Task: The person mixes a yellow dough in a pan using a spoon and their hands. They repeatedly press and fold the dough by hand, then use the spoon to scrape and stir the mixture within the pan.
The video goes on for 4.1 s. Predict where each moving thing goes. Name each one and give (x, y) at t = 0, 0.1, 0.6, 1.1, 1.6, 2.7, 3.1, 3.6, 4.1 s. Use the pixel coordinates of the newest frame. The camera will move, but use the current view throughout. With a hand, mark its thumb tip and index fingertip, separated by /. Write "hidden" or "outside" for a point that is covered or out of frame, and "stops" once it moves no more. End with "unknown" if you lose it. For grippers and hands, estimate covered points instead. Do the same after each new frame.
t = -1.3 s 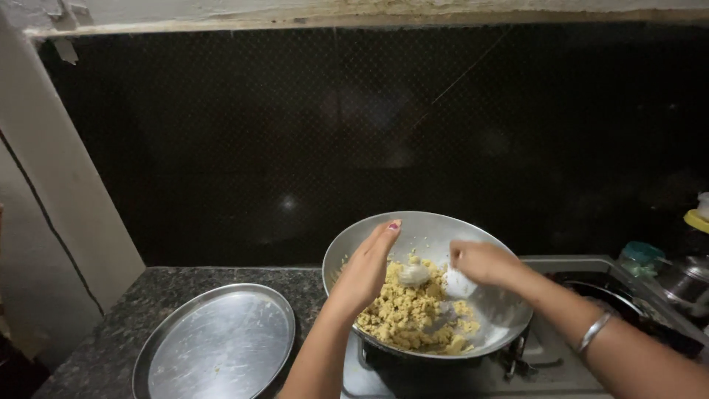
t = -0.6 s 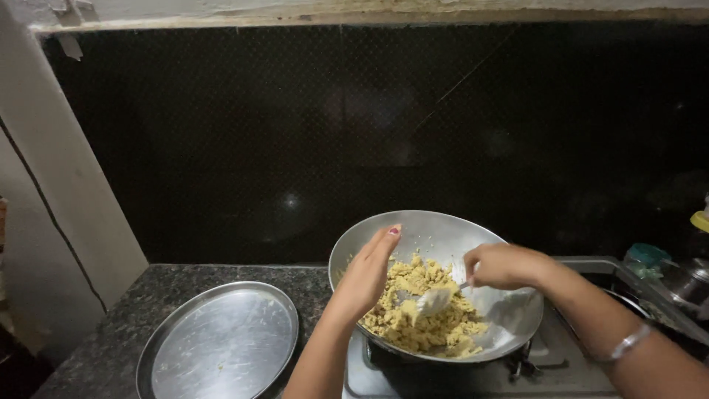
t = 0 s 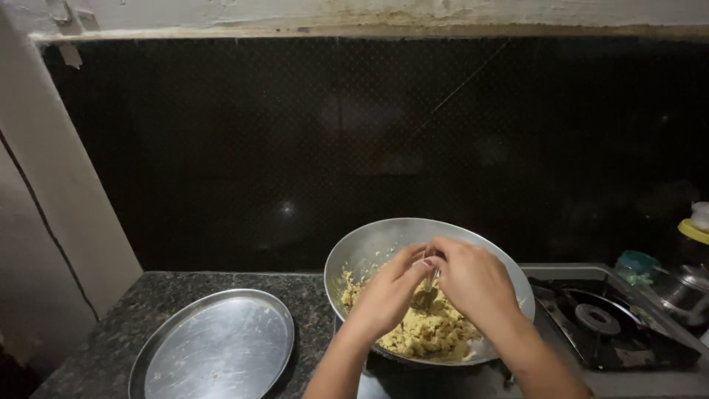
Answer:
metal spoon: (427, 282) (427, 280) hidden hidden hidden (439, 331) stops
crumbly yellow dough: (419, 317) (418, 315) (411, 312) (412, 316) (410, 318) (400, 316) stops
left hand: (427, 260)/(427, 246) (428, 261)/(426, 246) (429, 262)/(422, 240) (433, 267)/(426, 245) (438, 279)/(439, 267) (432, 302)/(454, 292) (440, 294)/(451, 291) (445, 290)/(453, 286) (444, 288)/(452, 283)
right hand: (434, 257)/(431, 251) (434, 259)/(427, 249) (436, 262)/(429, 249) (441, 267)/(435, 253) (444, 282)/(435, 267) (447, 337)/(438, 324) (440, 320)/(441, 315) (445, 308)/(445, 304) (454, 303)/(444, 292)

